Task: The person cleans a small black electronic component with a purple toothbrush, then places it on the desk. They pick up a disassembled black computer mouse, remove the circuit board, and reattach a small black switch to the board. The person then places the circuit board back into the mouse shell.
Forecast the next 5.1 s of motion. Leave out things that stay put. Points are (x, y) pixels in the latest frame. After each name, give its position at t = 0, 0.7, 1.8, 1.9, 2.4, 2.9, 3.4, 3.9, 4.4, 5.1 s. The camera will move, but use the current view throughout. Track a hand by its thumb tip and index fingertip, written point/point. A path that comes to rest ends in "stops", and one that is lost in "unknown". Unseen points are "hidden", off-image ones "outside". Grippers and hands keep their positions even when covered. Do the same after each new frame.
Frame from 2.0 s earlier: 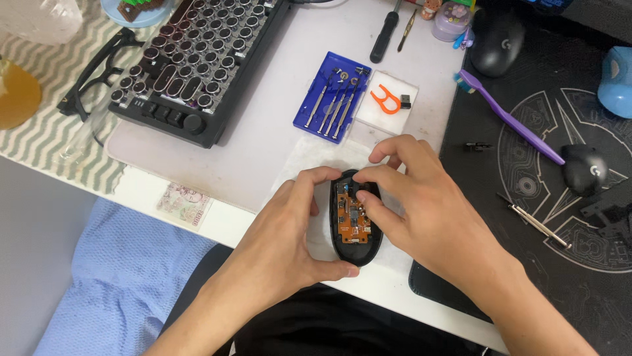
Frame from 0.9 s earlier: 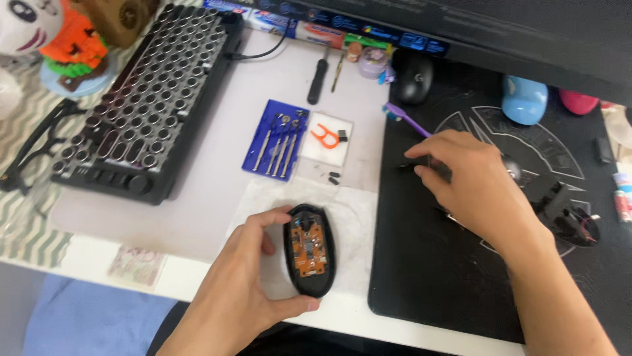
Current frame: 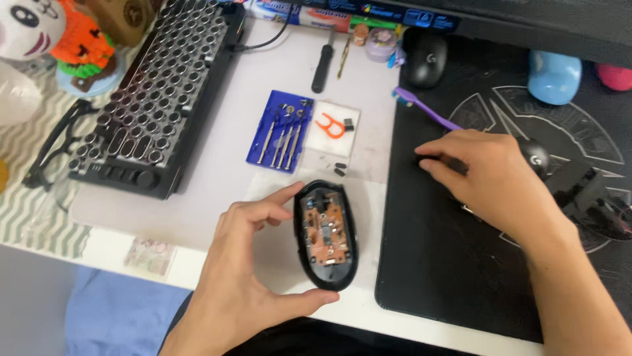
black mouse bottom shell with orange circuit board: (326, 236) (337, 230) (329, 240) (330, 239) (327, 240) (326, 240) (327, 240) (326, 235) stops
left hand: (332, 297)/(287, 222) (342, 288)/(301, 220) (337, 293)/(310, 234) (336, 294)/(311, 232) (329, 307)/(304, 208) (320, 294)/(297, 210) (321, 294)/(296, 213) (311, 280)/(285, 207) (240, 121)/(253, 110) (256, 124)/(289, 106)
right hand: (427, 165)/(417, 153) (431, 154)/(426, 152) (412, 162)/(405, 158) (409, 164)/(405, 158) (391, 185)/(385, 178) (344, 235)/(332, 228) (344, 236)/(332, 230) (355, 217)/(349, 212) (379, 198)/(369, 196) (384, 194)/(368, 196)

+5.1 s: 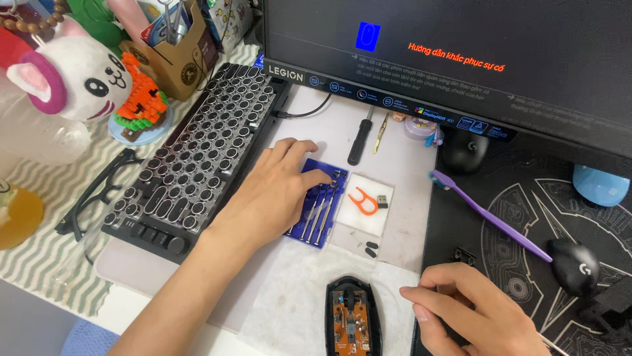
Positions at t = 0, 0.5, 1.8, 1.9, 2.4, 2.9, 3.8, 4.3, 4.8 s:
left hand: (292, 194)/(327, 181) (302, 181)/(319, 174) (294, 191)/(320, 186) (293, 191)/(321, 184) (279, 211)/(294, 206) (294, 247)/(297, 236) (316, 289)/(307, 287) outside/(330, 311) outside/(347, 308)
right hand: (425, 300)/(407, 298) (427, 298)/(407, 295) (427, 297)/(406, 293) (425, 298)/(406, 291) (423, 301)/(404, 297) (413, 301)/(397, 299) (498, 261)/(497, 253) (524, 260)/(523, 244) (478, 264)/(460, 249)

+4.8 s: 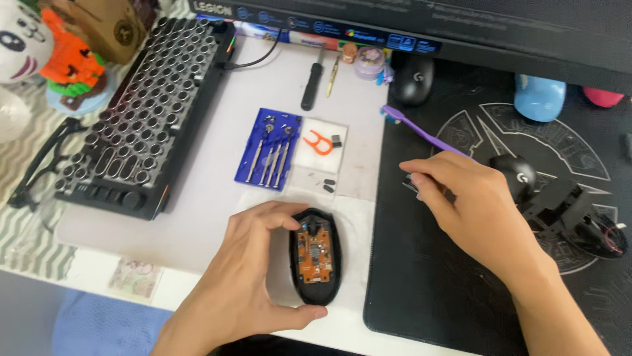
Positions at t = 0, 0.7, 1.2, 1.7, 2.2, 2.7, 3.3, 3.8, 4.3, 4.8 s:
small black plastic switch bracket: (410, 181) (380, 206) (365, 224) (366, 224) (336, 241) (302, 237) (296, 238) hidden hidden hidden
black mouse scroll wheel: (312, 227) (328, 223) stops
left hand: (321, 313)/(295, 230) (303, 315)/(314, 207) (304, 308)/(326, 204) (313, 320)/(319, 193) (326, 261)/(324, 242) (291, 256)/(292, 235) (286, 258)/(273, 232) (311, 281)/(291, 252) (291, 265)/(283, 238) (290, 265)/(283, 237)
right hand: (417, 179)/(403, 170) (387, 212)/(376, 198) (379, 234)/(364, 214) (370, 243)/(355, 216) (351, 227)/(340, 253) (360, 229)/(346, 219) (341, 246)/(337, 234) (334, 251)/(331, 246) (332, 239)/(329, 230) (313, 242)/(309, 234)

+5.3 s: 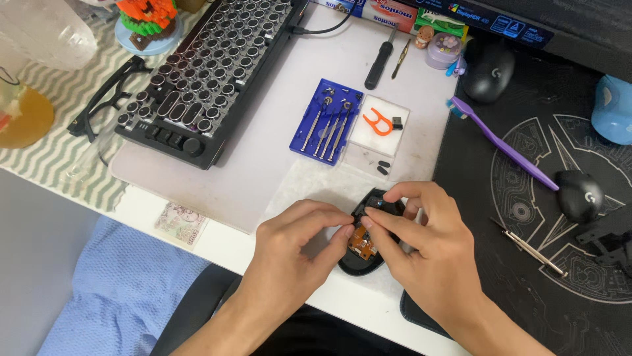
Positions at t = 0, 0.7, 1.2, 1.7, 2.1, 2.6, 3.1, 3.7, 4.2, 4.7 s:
small black plastic switch bracket: (357, 215) (358, 216) (358, 216) (328, 205) (325, 206) (326, 209) stops
left hand: (350, 230)/(353, 223) (349, 230)/(352, 224) (349, 225)/(350, 219) (311, 213)/(310, 206) (311, 215)/(311, 210) (313, 217)/(313, 212) stops
right hand: (371, 218)/(365, 214) (372, 216)/(368, 210) (384, 216)/(382, 209) (385, 213)/(383, 199) (391, 228)/(390, 188) (396, 223)/(386, 189) (395, 223)/(388, 194) (394, 226)/(392, 194) (397, 225)/(392, 193) (397, 223)/(404, 189)

